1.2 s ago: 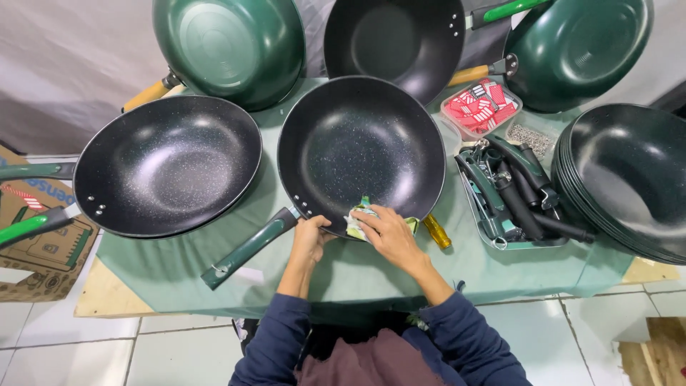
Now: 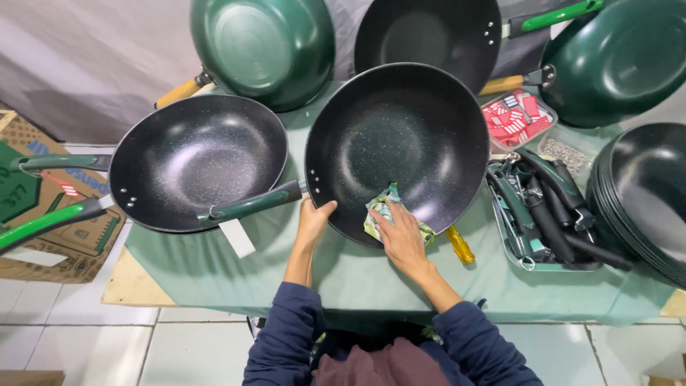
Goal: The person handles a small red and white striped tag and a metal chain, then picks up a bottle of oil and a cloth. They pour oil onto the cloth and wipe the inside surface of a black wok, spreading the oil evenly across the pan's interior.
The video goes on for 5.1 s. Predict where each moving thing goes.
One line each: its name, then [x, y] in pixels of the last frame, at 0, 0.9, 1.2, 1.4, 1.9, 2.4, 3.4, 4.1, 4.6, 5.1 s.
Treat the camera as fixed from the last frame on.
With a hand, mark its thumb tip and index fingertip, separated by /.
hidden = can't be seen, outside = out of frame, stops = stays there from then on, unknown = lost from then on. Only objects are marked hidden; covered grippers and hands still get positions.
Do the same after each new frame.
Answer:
black speckled wok with dark green handle: [397, 154] [408, 164] [407, 164] [400, 160] [397, 161] [392, 158] stops
green patterned cloth: [392, 214] [375, 211] [441, 186] [406, 190] [447, 157] [418, 164] [318, 149] [356, 161] [357, 174] [417, 173]
left hand: [339, 202]/[333, 194] [340, 230]/[336, 207] [340, 231]/[335, 206] [339, 229]/[333, 204] [338, 229]/[333, 206] stops
right hand: [379, 226]/[371, 212] [359, 234]/[351, 213] [417, 200]/[414, 180] [379, 210]/[383, 183] [426, 170]/[419, 148] [403, 188]/[389, 168] [307, 175]/[298, 156] [340, 184]/[331, 175] [336, 201]/[330, 185] [396, 183]/[394, 164]

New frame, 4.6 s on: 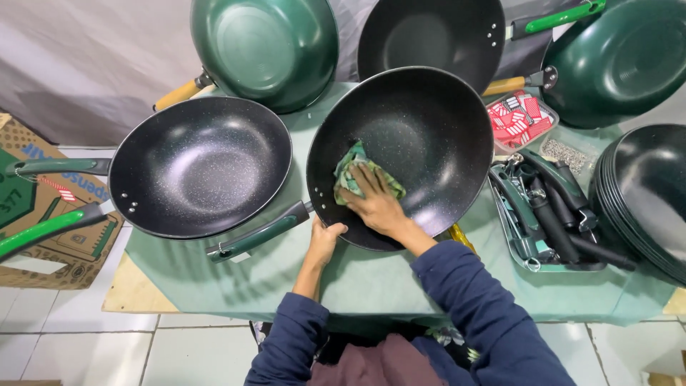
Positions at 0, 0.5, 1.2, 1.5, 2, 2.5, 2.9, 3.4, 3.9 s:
green patterned cloth: [364, 177] [424, 175] [353, 204] [330, 188] [372, 185] [419, 195] [372, 218] [405, 191] [448, 165]
right hand: [343, 204]/[337, 188] [402, 186]/[400, 167] [348, 223]/[333, 210] [324, 203]/[314, 183] [367, 201]/[351, 196] [400, 212]/[391, 207] [356, 240]/[350, 222] [378, 212]/[379, 192] [420, 183]/[421, 162]

